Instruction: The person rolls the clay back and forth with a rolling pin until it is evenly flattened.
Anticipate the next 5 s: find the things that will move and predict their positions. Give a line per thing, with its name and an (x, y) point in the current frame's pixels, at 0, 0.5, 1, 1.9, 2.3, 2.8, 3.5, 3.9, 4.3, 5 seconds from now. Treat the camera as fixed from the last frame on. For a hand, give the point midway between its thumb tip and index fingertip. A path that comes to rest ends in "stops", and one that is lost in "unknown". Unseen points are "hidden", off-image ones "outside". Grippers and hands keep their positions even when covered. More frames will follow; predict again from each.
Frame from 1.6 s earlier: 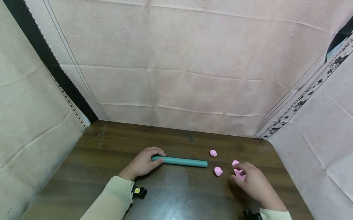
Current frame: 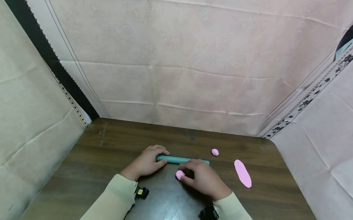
teal rolling pin: (181, 160) (181, 161) (180, 169) (176, 176) (176, 174) (174, 165) (175, 166) (176, 171) (175, 176) (177, 183)
left hand: (167, 158) (171, 161) (168, 170) (171, 159) (172, 150) (169, 138) (170, 143) (172, 151) (171, 158) (171, 169)
right hand: (179, 172) (189, 163) (190, 172) (183, 162) (182, 156) (185, 146) (182, 149) (179, 156) (179, 161) (177, 173)

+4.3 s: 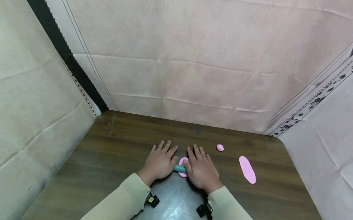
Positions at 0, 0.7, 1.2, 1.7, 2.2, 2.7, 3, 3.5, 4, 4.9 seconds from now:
teal rolling pin: (180, 169) (181, 176) (180, 181) (181, 182) (180, 179) (181, 175) (182, 171) (182, 164) (183, 162) (182, 169)
left hand: (176, 152) (176, 162) (175, 171) (174, 172) (174, 167) (174, 157) (174, 150) (175, 138) (175, 136) (175, 151)
right hand: (184, 155) (182, 166) (182, 178) (187, 173) (188, 168) (189, 157) (190, 151) (190, 142) (190, 137) (191, 148)

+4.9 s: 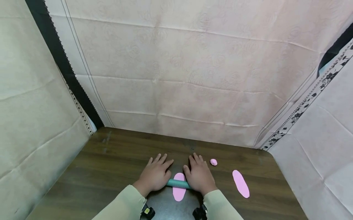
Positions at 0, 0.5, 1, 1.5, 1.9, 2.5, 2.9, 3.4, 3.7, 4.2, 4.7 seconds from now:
teal rolling pin: (178, 184) (176, 190) (174, 197) (174, 199) (176, 195) (177, 187) (178, 182) (178, 176) (178, 175) (179, 177) (178, 184)
left hand: (171, 165) (170, 175) (170, 188) (170, 191) (170, 179) (172, 167) (172, 159) (171, 148) (172, 149) (173, 152) (175, 162)
right hand: (186, 161) (184, 170) (181, 181) (181, 184) (182, 176) (182, 166) (183, 159) (185, 150) (185, 149) (184, 154) (182, 163)

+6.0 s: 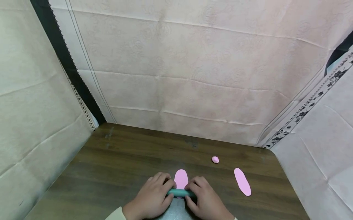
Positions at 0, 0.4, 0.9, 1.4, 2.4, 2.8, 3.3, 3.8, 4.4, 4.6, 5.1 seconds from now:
teal rolling pin: (180, 193) (180, 195) (181, 195) (181, 193) (182, 182) (181, 177) (181, 172) (180, 168) (181, 164) stops
left hand: (174, 192) (171, 196) (171, 196) (173, 192) (178, 167) (178, 158) (178, 149) (177, 145) stops
right hand: (184, 194) (184, 197) (186, 197) (181, 198) (181, 176) (182, 166) (182, 157) (182, 152) (183, 148) stops

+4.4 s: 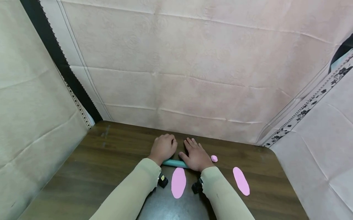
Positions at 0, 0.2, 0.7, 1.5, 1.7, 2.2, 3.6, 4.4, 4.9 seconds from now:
left hand: (174, 141) (174, 141) (176, 143) (169, 162) (166, 163) stops
right hand: (181, 147) (181, 146) (181, 147) (180, 150) (175, 171) (174, 205) (173, 194) (176, 195) (176, 195)

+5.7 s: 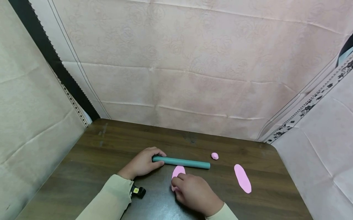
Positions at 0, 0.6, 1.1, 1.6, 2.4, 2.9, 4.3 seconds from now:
pink clay piece: (177, 177) (179, 168) (209, 150) (232, 155) (225, 177) stops
small pink clay ball: (215, 156) (215, 156) (215, 156) (215, 156) (215, 156) (215, 156) (176, 174)
right hand: (174, 189) (180, 170) (212, 149) (235, 154) (226, 191) (225, 176) (172, 174)

